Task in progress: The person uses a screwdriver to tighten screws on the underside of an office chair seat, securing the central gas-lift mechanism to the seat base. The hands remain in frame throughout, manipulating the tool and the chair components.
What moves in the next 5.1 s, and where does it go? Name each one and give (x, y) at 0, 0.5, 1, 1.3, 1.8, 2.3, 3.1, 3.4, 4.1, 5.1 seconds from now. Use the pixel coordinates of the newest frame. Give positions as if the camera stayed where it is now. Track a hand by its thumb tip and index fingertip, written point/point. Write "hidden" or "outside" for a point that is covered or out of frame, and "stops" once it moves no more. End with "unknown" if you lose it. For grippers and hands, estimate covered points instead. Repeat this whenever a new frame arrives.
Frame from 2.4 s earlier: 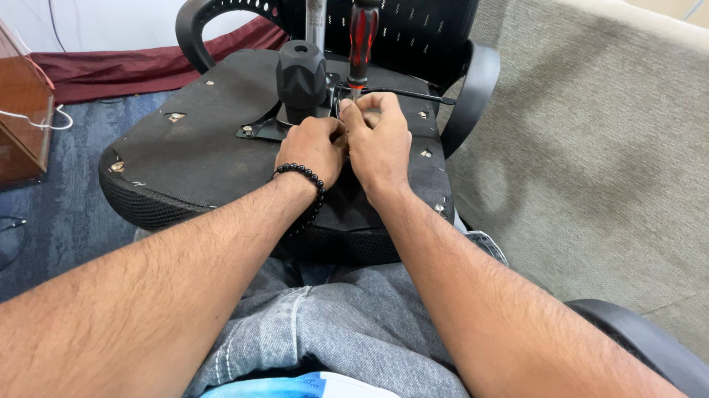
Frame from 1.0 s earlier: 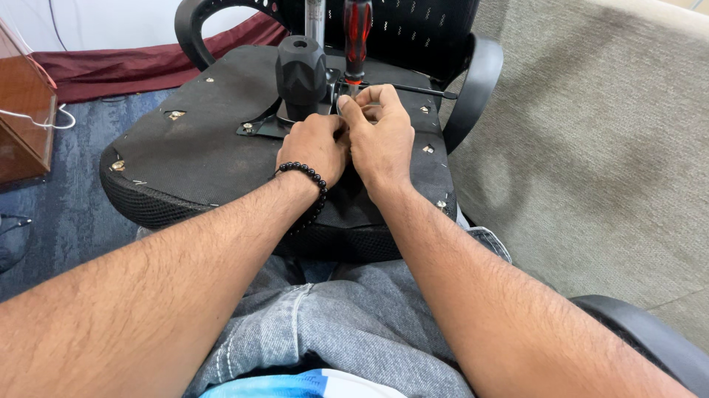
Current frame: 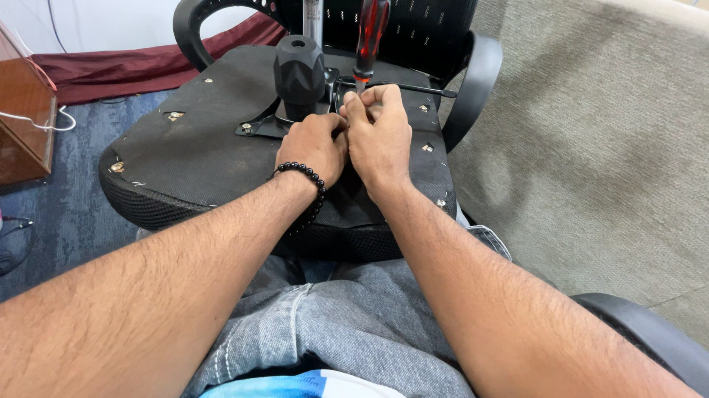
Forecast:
red and black screwdriver: (366, 60) (355, 58) (359, 58) (376, 59) (372, 58) (362, 57) (352, 59) (368, 58) (352, 56) (353, 56)

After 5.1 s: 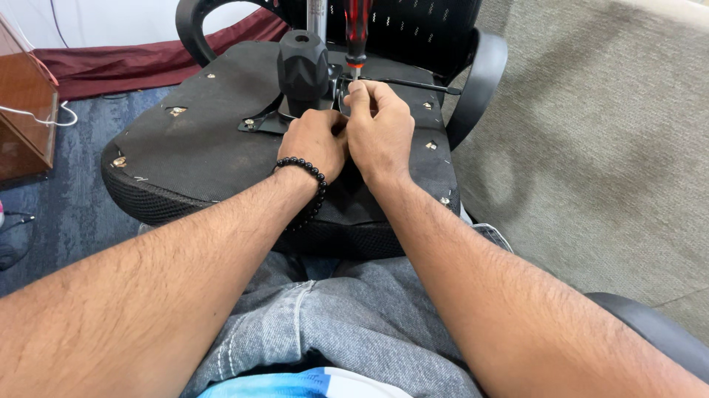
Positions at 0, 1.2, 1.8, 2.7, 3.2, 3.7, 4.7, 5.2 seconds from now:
red and black screwdriver: (357, 52) (359, 53) (367, 55) (362, 55) (366, 53) (355, 53) (325, 59) (346, 54)
right hand: (354, 84)/(351, 89) (355, 84)/(351, 88) (352, 85)/(362, 95) (355, 86)/(364, 90) (359, 82)/(360, 91) (354, 85)/(349, 93) (331, 95)/(339, 93) (348, 88)/(344, 93)

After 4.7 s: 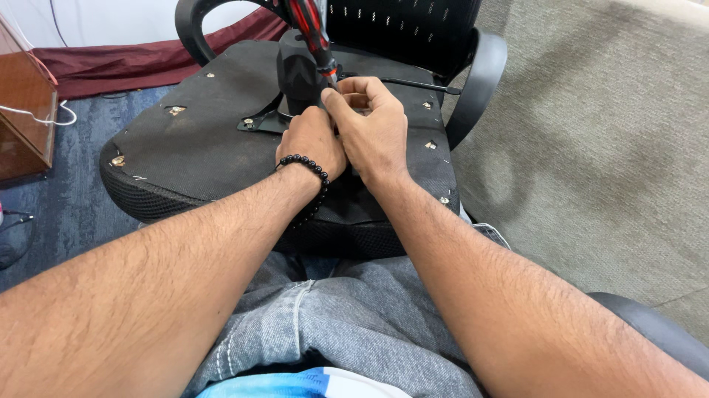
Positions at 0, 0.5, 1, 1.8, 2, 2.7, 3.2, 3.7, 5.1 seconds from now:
red and black screwdriver: (323, 57) (345, 53) (376, 57) (359, 50) (349, 51) (349, 51) (363, 54) stops
left hand: (344, 134)/(336, 137) (341, 131)/(345, 121) (353, 127)/(349, 124) (348, 131)/(348, 126) (348, 132)/(345, 131) (349, 131)/(347, 127) stops
right hand: (330, 94)/(338, 92) (347, 87)/(343, 92) (354, 81)/(359, 95) (355, 92)/(350, 81) (347, 91)/(346, 89) (348, 89)/(345, 89) (347, 86)/(345, 81) (354, 86)/(355, 85) (352, 82)/(353, 83)

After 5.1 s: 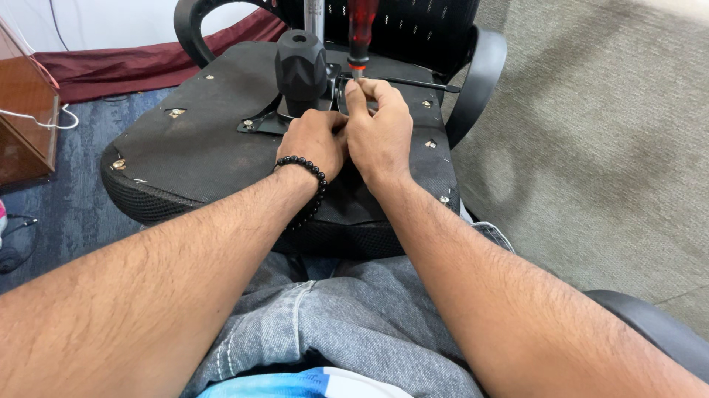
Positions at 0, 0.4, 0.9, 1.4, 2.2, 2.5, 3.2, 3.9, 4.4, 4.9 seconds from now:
red and black screwdriver: (359, 53) (357, 53) (348, 56) (347, 53) (361, 55) (370, 56) (352, 58) (346, 60) (359, 61) (359, 63)
right hand: (351, 80)/(352, 81) (345, 82)/(345, 85) (339, 87)/(352, 94) (346, 86)/(348, 86) (349, 93)/(352, 99) (357, 88)/(353, 80) (347, 92)/(338, 81) (343, 99)/(339, 92) (345, 99)/(351, 102) (346, 92)/(351, 98)

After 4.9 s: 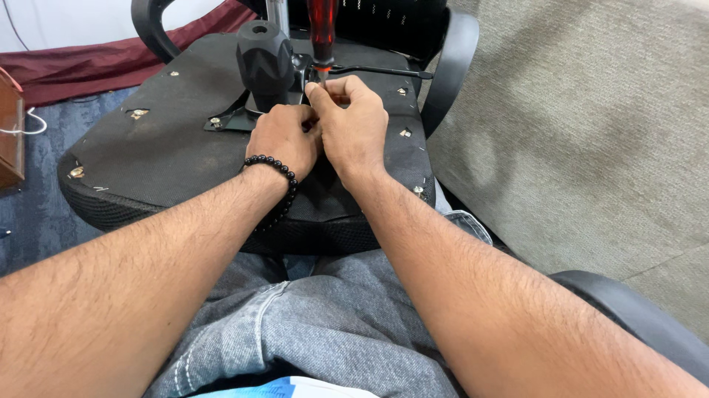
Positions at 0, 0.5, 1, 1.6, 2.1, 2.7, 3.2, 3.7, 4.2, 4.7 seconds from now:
red and black screwdriver: (323, 53) (303, 46) (304, 45) (331, 48) (332, 51) (331, 51) (324, 52) (322, 53) (338, 54) (338, 54)
right hand: (311, 85)/(319, 90) (309, 86)/(309, 84) (305, 84)/(299, 77) (317, 81)/(320, 76) (315, 83)/(321, 83) (317, 90)/(311, 82) (313, 84)/(315, 85) (312, 80)/(312, 84) (321, 83)/(327, 94) (323, 84)/(323, 94)

